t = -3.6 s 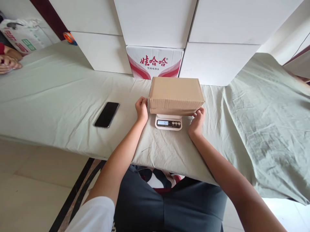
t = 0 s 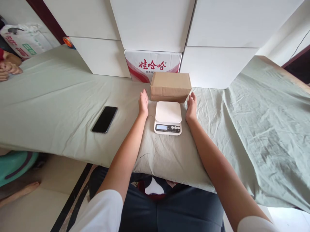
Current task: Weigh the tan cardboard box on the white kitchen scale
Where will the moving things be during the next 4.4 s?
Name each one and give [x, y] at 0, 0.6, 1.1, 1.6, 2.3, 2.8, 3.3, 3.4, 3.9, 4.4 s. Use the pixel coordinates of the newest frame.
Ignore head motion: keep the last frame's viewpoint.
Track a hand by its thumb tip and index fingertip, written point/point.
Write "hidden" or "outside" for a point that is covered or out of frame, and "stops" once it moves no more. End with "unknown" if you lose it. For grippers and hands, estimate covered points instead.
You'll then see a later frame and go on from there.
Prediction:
tan cardboard box: [170, 86] [170, 86] [170, 86] [170, 86] [172, 82] [172, 94] [173, 100] stops
left hand: [138, 92]/[143, 88] [143, 90]/[146, 87] [143, 90]/[148, 86] [144, 91]/[148, 87] [145, 89]/[149, 86] [139, 88]/[139, 102] [144, 88]/[140, 103] [144, 88]/[141, 103] [145, 92]/[142, 104] [132, 89]/[135, 104]
right hand: [190, 97]/[190, 91] [190, 96]/[187, 90] [189, 96]/[185, 89] [189, 96]/[185, 90] [188, 95]/[185, 87] [190, 122]/[195, 105] [190, 121]/[194, 108] [190, 121]/[193, 108] [190, 120]/[193, 108] [203, 117]/[200, 112]

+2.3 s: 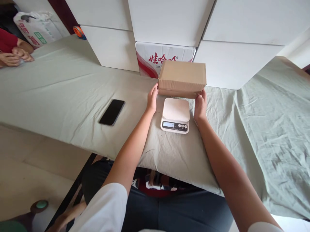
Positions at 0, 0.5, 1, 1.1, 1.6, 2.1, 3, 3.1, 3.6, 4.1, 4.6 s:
tan cardboard box: [182, 79] [184, 91] [184, 98] stops
left hand: [154, 84]/[158, 82] [149, 82]/[147, 97] [154, 83]/[148, 98] [155, 83]/[149, 99] [155, 87]/[150, 99] [141, 83]/[142, 99] [146, 85]/[144, 99] [147, 86]/[144, 99] [148, 86]/[145, 99] [149, 86]/[145, 100] [152, 86]/[147, 100]
right hand: [199, 94]/[196, 85] [200, 121]/[206, 104] [200, 120]/[204, 108] [200, 120]/[204, 108] [199, 120]/[203, 108] [213, 118]/[209, 112] [208, 114]/[208, 115] [208, 114]/[208, 115] stops

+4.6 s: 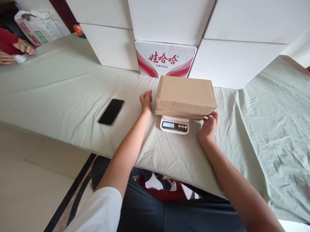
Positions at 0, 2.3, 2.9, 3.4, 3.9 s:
tan cardboard box: [186, 97] [186, 97] [186, 97] [184, 84] [190, 85]
left hand: [152, 86]/[147, 100] [154, 85]/[156, 81] [156, 85]/[159, 80] [155, 85]/[163, 82] [151, 85]/[156, 87]
right hand: [209, 114]/[207, 115] [200, 94]/[200, 87] [201, 95]/[198, 89] [199, 94]/[197, 88] unknown

